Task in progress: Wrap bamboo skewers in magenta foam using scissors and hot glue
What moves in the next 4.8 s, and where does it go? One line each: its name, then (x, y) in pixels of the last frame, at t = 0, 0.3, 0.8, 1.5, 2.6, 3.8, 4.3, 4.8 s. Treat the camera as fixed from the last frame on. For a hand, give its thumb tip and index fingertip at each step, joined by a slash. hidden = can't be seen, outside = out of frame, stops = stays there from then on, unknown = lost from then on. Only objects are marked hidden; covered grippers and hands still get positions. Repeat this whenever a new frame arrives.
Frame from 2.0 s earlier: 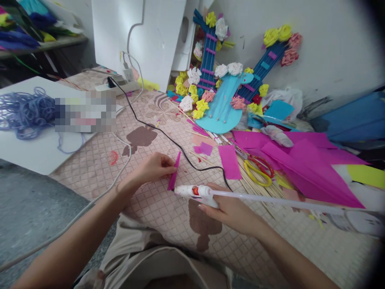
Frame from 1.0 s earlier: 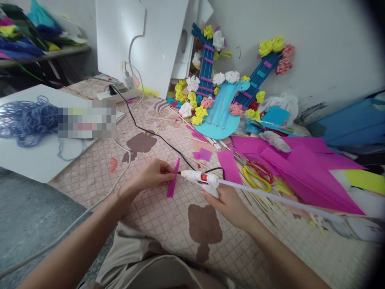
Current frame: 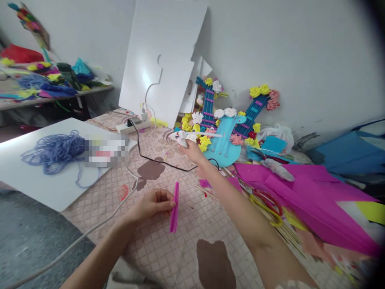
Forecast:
white hot glue gun: (184, 139) (180, 140) (177, 143) (181, 147) stops
skewer rolled in magenta foam: (175, 207) (175, 207) (176, 206) (201, 213) (200, 208) (197, 201) (198, 200) (196, 196)
left hand: (177, 205)/(173, 207) (177, 206)/(173, 209) (179, 204)/(174, 206) (203, 210)/(200, 211) (202, 205)/(201, 206) (200, 200)/(196, 201) (199, 197)/(196, 200) unknown
right hand: (178, 147)/(179, 146) (172, 149)/(175, 145) (177, 151)/(181, 141) (205, 195)/(197, 196) (207, 194)/(198, 190) (211, 201)/(201, 182) (206, 211)/(198, 188) (210, 213)/(197, 192)

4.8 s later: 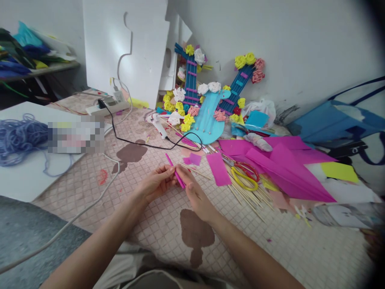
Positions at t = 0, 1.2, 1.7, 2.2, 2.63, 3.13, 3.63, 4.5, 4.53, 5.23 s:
skewer rolled in magenta foam: (175, 171) (172, 169) (180, 179) (181, 184) (183, 188) (181, 187) (195, 191) stops
right hand: (188, 184)/(176, 167) (186, 199)/(182, 175) (189, 192)/(185, 169) (191, 185)/(190, 161) (190, 174)/(185, 172) (184, 175)/(185, 180) (199, 179)/(198, 181) (199, 178)/(197, 181) (199, 178)/(197, 181) (202, 178)/(197, 178)

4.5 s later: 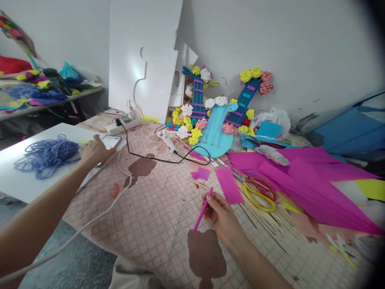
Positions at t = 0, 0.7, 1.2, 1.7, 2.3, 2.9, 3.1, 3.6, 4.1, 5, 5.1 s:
skewer rolled in magenta foam: (203, 210) (204, 208) (201, 210) (205, 208) (208, 212) (206, 212) (204, 208) (203, 192) (201, 190) (194, 182) (196, 183)
right hand: (207, 196)/(205, 199) (210, 196)/(205, 195) (205, 201)/(207, 204) (214, 201)/(214, 195) (217, 202)/(220, 187) (221, 199)/(220, 184) (221, 199)/(221, 182) (201, 219)/(210, 186) (204, 213)/(211, 185) (207, 208)/(205, 192) (205, 208)/(205, 191)

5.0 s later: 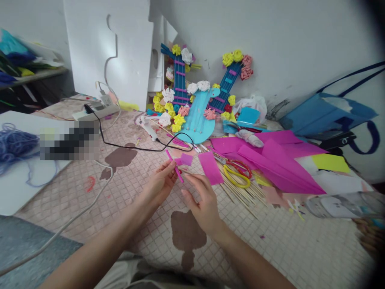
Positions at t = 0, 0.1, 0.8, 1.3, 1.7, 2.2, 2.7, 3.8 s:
skewer rolled in magenta foam: (175, 167) (177, 168) (182, 173) (185, 169) (191, 149) (181, 145) stops
left hand: (175, 163)/(174, 162) (176, 164)/(176, 163) (184, 170)/(182, 169) (183, 168)/(181, 170) (178, 168)/(176, 171) (179, 170)/(177, 173) (177, 171)/(181, 170) (176, 143)/(178, 147)
right hand: (187, 190)/(185, 175) (185, 190)/(185, 174) (184, 194)/(186, 172) (192, 185)/(191, 178) (199, 153)/(194, 153) (191, 148)/(188, 147) (217, 176)/(213, 177) (212, 181)/(208, 181)

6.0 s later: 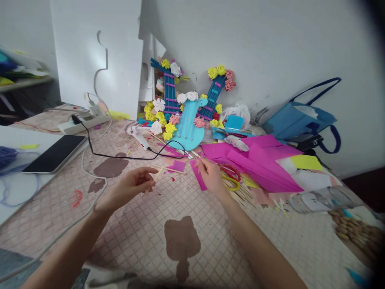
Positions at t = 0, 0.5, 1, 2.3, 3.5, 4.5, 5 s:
magenta foam rectangle: (199, 175) (200, 173) (200, 174) (172, 193) (177, 194) (181, 193) (183, 193)
short bamboo skewer piece: (158, 173) (159, 174) (153, 176) (157, 168) (192, 170) (180, 197) (181, 197)
left hand: (157, 182)/(159, 173) (157, 183)/(158, 175) (151, 184)/(153, 176) (156, 174)/(155, 164) (164, 185)/(163, 179) (168, 196)/(171, 199) (175, 189)/(178, 192)
right hand: (197, 164)/(195, 171) (204, 179)/(204, 181) (203, 183)/(203, 183) (187, 208)/(185, 203) (191, 181)/(190, 183) (197, 188)/(193, 187) (227, 177)/(223, 178)

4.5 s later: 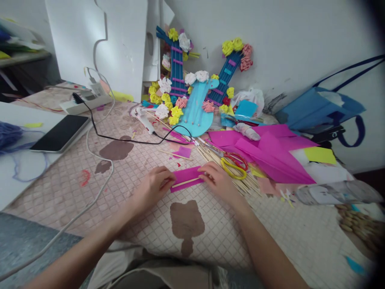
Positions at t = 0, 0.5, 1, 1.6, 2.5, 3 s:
left hand: (174, 180)/(176, 183) (181, 173)/(184, 177) (186, 180)/(186, 167) (188, 178)/(184, 179) (187, 179)/(186, 181) (187, 180)/(186, 182)
right hand: (203, 174)/(199, 173) (234, 165)/(231, 166) (230, 165)/(233, 160) (235, 163)/(236, 158) (223, 147)/(224, 150) (193, 147)/(193, 147)

